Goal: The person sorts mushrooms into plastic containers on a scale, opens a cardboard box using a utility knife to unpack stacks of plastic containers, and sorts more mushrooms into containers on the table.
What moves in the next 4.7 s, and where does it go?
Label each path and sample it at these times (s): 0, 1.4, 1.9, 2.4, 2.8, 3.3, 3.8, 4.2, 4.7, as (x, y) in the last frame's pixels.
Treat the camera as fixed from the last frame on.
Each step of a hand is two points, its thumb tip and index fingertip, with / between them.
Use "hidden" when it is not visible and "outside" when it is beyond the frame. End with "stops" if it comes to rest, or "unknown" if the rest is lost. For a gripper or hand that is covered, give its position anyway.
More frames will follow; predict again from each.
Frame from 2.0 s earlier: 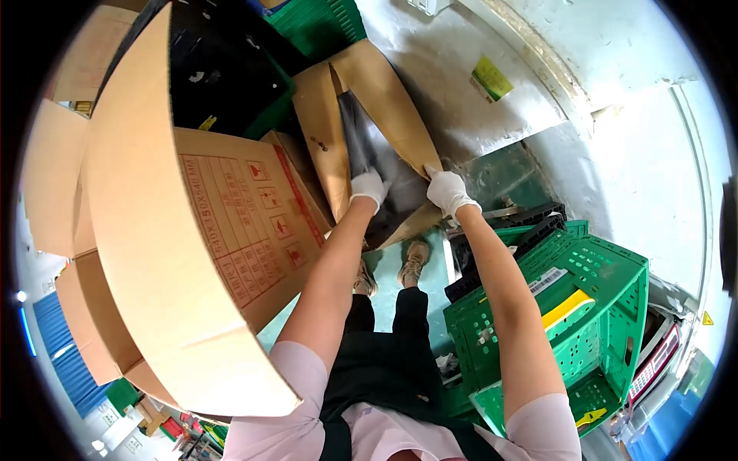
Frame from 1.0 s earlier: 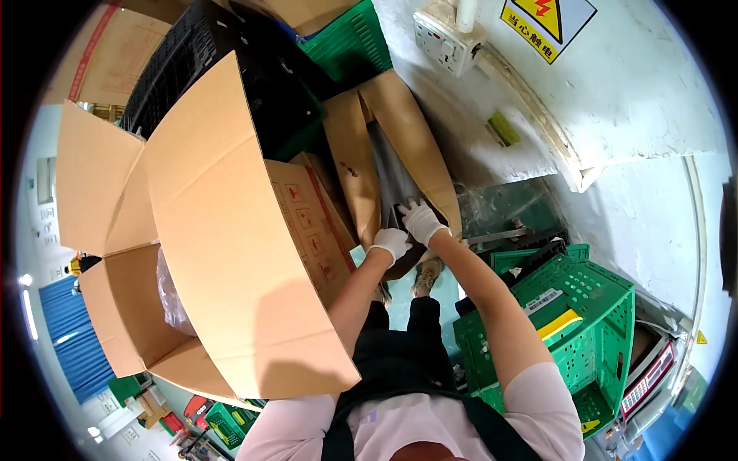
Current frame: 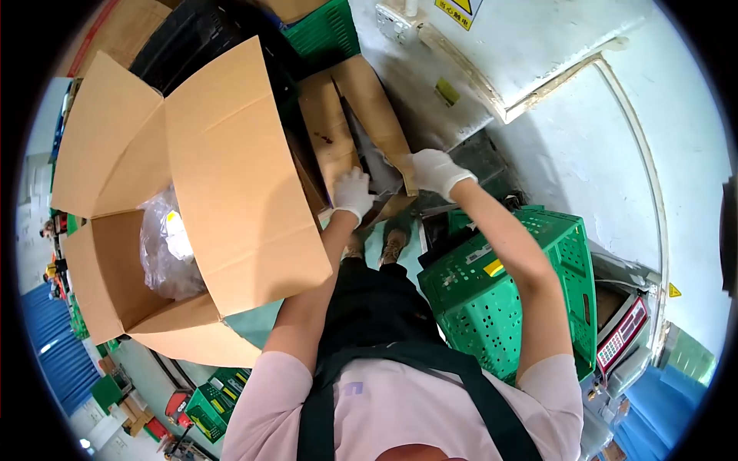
long brown cardboard box: (357, 141) (353, 126) (353, 126) (359, 146) (364, 151) (365, 157) (366, 161) stops
clear plastic liner bag: (381, 173) (354, 171) (325, 138) (331, 168) stops
left hand: (369, 196)/(363, 178) (339, 157)/(338, 163) (278, 143)/(262, 144) (385, 173)/(384, 169) (392, 191)/(387, 173) (379, 218)/(381, 206) (360, 205)/(344, 212) (365, 218)/(351, 217) (372, 228)/(363, 226)
right hand: (414, 175)/(406, 164) (356, 162)/(352, 152) (363, 169)/(365, 166) (397, 199)/(399, 198) (391, 210)/(395, 205) (403, 191)/(407, 188) (407, 192)/(414, 194) (409, 177)/(411, 181) (409, 171)/(410, 176)

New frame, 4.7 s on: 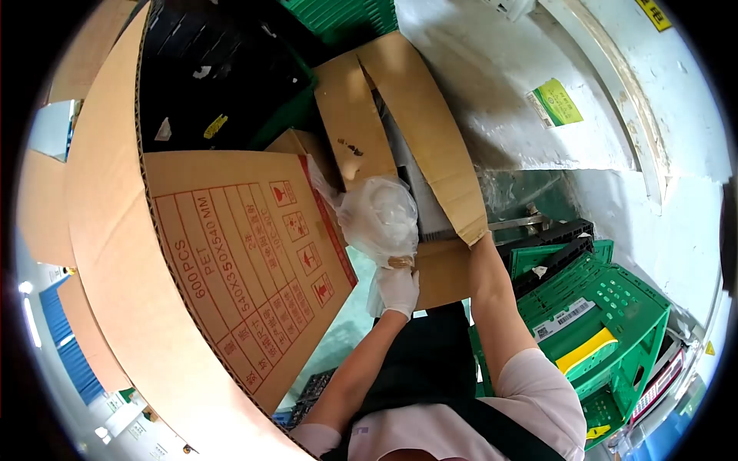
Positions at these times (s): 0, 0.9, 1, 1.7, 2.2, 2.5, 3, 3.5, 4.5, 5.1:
long brown cardboard box: (401, 171) (396, 163) (399, 162) (404, 151) (391, 130) (391, 130) (391, 130) hidden hidden hidden
stack of clear plastic containers: (432, 213) (423, 204) (423, 200) (432, 182) (453, 255) (437, 304) outside outside outside outside
left hand: (417, 273)/(405, 268) (452, 267)/(448, 235) (451, 263)/(445, 228) (470, 240)/(445, 185) (478, 266)/(456, 229) (411, 232)/(424, 225) outside/(637, 448) outside outside outside
right hand: (465, 190)/(464, 194) (463, 191)/(458, 195) (464, 190)/(459, 194) (478, 197)/(467, 200) (494, 261)/(480, 265) (433, 385)/(446, 362) outside outside outside outside

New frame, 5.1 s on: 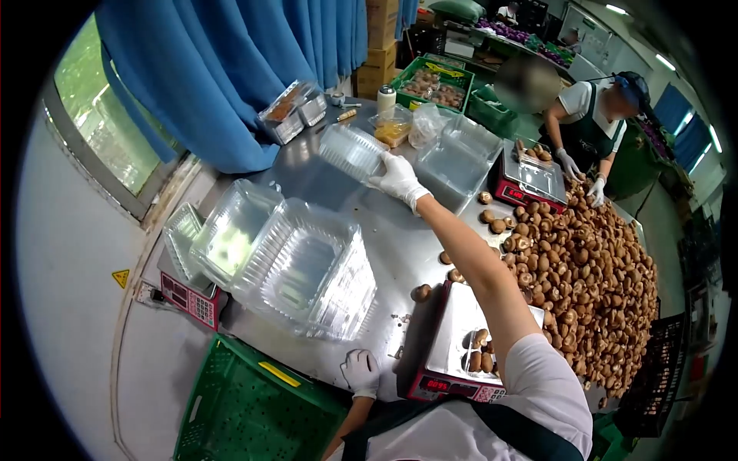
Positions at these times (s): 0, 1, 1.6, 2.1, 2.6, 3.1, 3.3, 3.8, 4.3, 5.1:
stack of clear plastic containers: (353, 153) (338, 175) stops
left hand: (369, 357)/(368, 356) (370, 355)/(367, 354) (384, 355)/(382, 352) (506, 367)/(503, 345) (502, 362)/(490, 345) (561, 375)/(564, 356) (552, 375)/(556, 359) (549, 367)/(555, 349) (552, 360)/(557, 340) (556, 368)/(553, 348)
right hand: (371, 181)/(380, 162) (439, 242)/(436, 228) (579, 359)/(576, 349) (576, 399)/(572, 395) (574, 395)/(569, 391) (578, 377)/(577, 370) (580, 374)/(580, 367) (586, 367)/(586, 361) (573, 351)/(576, 338) (576, 365)/(576, 360)

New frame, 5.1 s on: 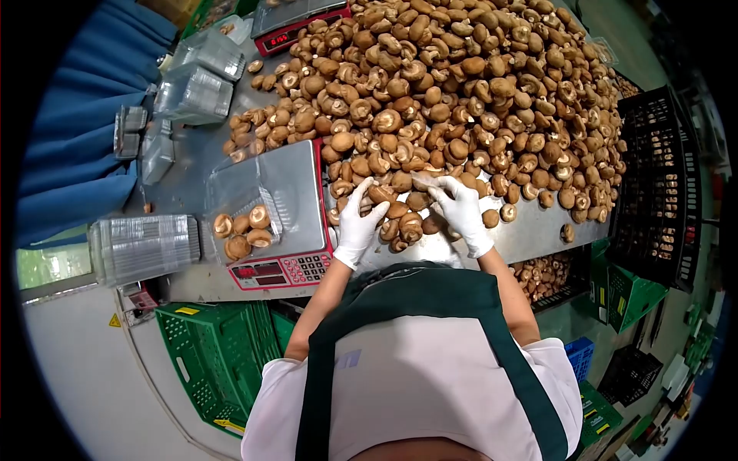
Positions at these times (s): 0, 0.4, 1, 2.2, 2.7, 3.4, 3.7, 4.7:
dark brown mushroom: (423, 182) (419, 208) hidden hidden hidden hidden hidden hidden
small brown mushroom: hidden hidden hidden (423, 181) (455, 186) hidden hidden hidden
handful of brown mushrooms: (378, 196) (400, 220) (368, 197) (355, 214) (364, 183) (367, 182) (377, 188) (369, 188)
left hand: (386, 207)/(370, 180) (412, 226)/(404, 187) (376, 195)/(370, 180) (340, 198)/(350, 189) (375, 180)/(362, 160) (377, 180)/(366, 165) (385, 188)/(376, 172) (379, 190)/(367, 174)
right hand: (431, 192)/(432, 183) (421, 222)/(421, 197) (553, 277)/(570, 259) (425, 196)/(429, 169) (461, 180)/(453, 167) (588, 278)/(600, 282) (529, 206)/(527, 193) (391, 185)/(382, 159)

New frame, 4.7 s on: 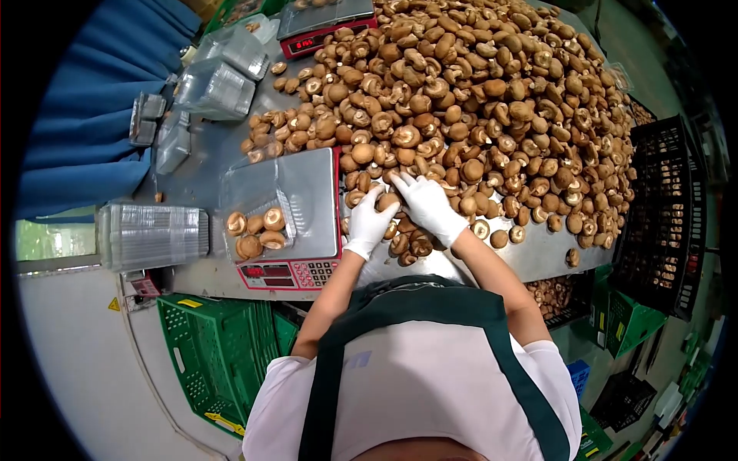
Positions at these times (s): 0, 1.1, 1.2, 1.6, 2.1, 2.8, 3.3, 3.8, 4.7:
handful of brown mushrooms: (385, 201) (363, 161) (361, 154) (397, 188) (421, 213) (349, 219) (247, 217) (251, 228) (251, 228)
brown mushroom with pale underside: hidden (413, 136) (420, 151) (438, 167) (421, 178) (451, 173) (447, 173) (443, 165) (427, 193)
left hand: (395, 203)/(384, 186) (379, 172)/(363, 150) (374, 166)/(360, 144) (397, 173)/(402, 165) (389, 192)/(422, 187) (334, 207)/(340, 189) (242, 216)/(228, 202) (195, 253)/(192, 240) (379, 207)/(371, 182)
right hand: (406, 199)/(399, 173) (410, 163)/(415, 150) (416, 163)/(421, 146) (450, 173)/(441, 162) (434, 186)/(424, 173) (461, 183)/(461, 173) (458, 182)/(456, 172) (453, 173)/(454, 163) (423, 197)/(425, 180)

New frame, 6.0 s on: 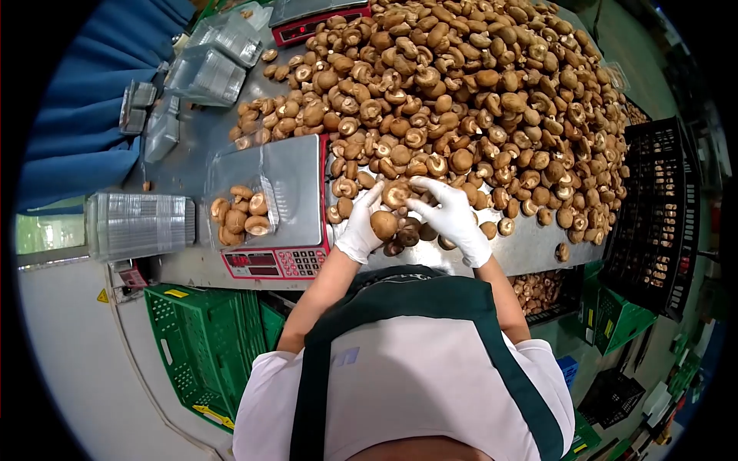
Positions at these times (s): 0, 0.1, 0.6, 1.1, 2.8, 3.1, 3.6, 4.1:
brown mushroom with pale underside: (395, 195) (393, 196) (405, 204) (329, 236) (176, 214) (197, 217) (195, 215) (213, 215)
round brown mushroom: (384, 225) (385, 226) (398, 240) (330, 252) (175, 225) hidden hidden hidden
large brown mushroom: hidden (421, 185) (417, 197) (362, 203) (222, 204) (222, 205) (222, 205) hidden
left hand: (377, 181)/(399, 181) (380, 184)/(403, 185) (396, 198)/(421, 203) (313, 240)/(328, 233) (179, 222)/(172, 204) (221, 239)/(220, 216) (197, 217)/(195, 205) (211, 213)/(209, 202)
right hand: (408, 206)/(414, 181) (421, 199)/(425, 182) (404, 223)/(412, 184) (362, 216)/(368, 177) (234, 234)/(231, 207) (300, 188)/(299, 171) (338, 215)/(337, 200) (216, 212)/(221, 200)

